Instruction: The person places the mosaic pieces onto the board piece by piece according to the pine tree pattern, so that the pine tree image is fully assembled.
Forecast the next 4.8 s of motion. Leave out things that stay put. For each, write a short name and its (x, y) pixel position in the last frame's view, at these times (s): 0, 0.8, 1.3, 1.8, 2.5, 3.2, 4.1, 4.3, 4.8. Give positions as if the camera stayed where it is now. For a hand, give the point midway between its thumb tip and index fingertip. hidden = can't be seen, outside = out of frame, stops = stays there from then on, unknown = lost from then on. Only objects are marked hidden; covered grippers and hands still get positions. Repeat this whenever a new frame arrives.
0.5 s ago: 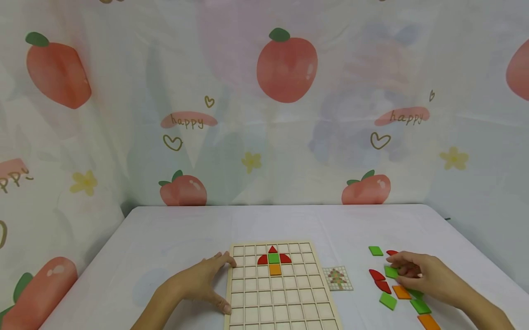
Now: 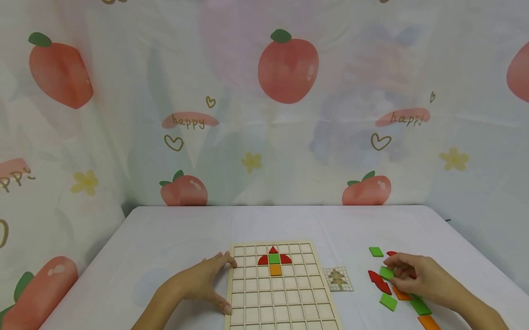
green square tile: (386, 273) (356, 264) (331, 265) (304, 270) (287, 270) stops
right hand: (395, 274) (365, 265) (341, 267) (316, 269) (300, 274) (318, 273) (363, 288) (375, 294) (394, 299)

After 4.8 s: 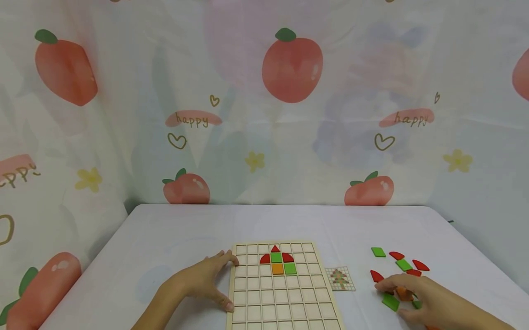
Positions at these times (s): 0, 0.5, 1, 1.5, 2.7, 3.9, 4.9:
green square tile: (390, 302) (383, 298) (372, 296) (356, 285) (290, 271) (265, 270) (265, 270)
right hand: (396, 300) (390, 294) (377, 290) (361, 280) (298, 268) (272, 268) (315, 266)

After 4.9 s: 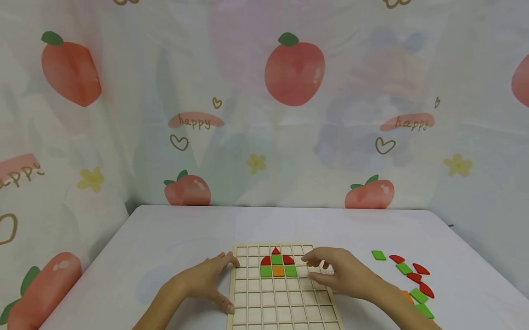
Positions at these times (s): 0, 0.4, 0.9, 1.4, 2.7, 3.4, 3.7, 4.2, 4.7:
red quarter-circle tile: (377, 278) (377, 278) (377, 278) (377, 278) (371, 277) (347, 269) (330, 270) (309, 269) (303, 270)
right hand: (315, 268) (337, 266) (360, 269) (375, 279) (372, 277) (350, 270) (334, 270) (313, 270) (306, 271)

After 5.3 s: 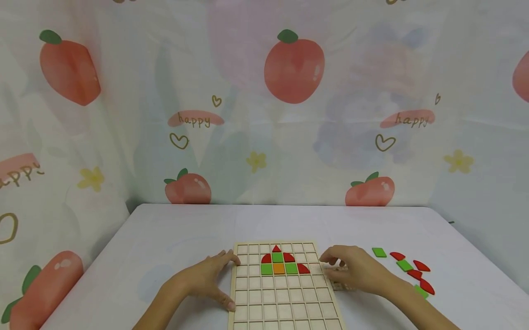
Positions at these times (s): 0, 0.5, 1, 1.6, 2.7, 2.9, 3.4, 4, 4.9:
red quarter-circle tile: (398, 256) (398, 256) (398, 256) (398, 255) (380, 252) (370, 251) (343, 252) (315, 257) (264, 266)
right hand: (330, 268) (360, 266) (387, 267) (400, 256) (384, 252) (375, 252) (349, 251) (322, 254) (272, 267)

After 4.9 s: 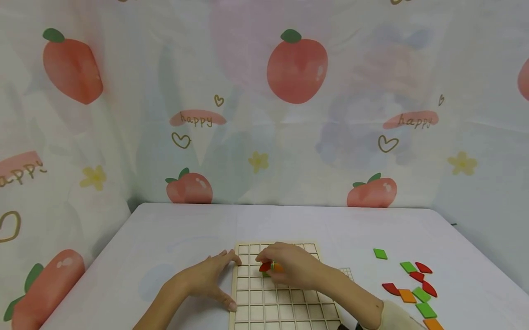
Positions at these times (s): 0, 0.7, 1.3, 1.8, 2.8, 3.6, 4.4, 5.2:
red quarter-circle tile: (265, 267) (256, 271) stops
green square tile: (380, 253) (380, 253) (380, 253) (380, 253) (380, 253) (381, 253) (378, 256) (357, 259)
right hand: (273, 267) (263, 271) (281, 268) (305, 264) (361, 244) (384, 251) (383, 256) (363, 259)

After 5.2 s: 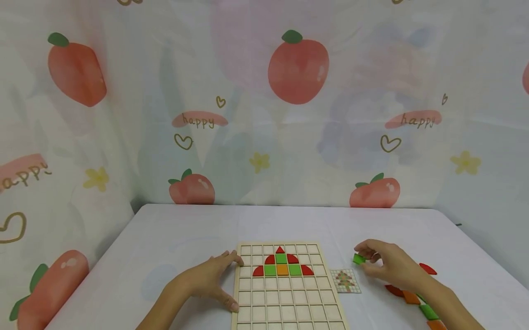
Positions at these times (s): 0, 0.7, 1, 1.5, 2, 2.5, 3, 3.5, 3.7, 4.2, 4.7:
green square tile: (360, 259) (337, 265) (325, 265) (298, 272) (287, 282) stops
right hand: (366, 259) (344, 265) (332, 265) (309, 273) (295, 281) (296, 281) (324, 263) (349, 261) (358, 261) (386, 260) (413, 257)

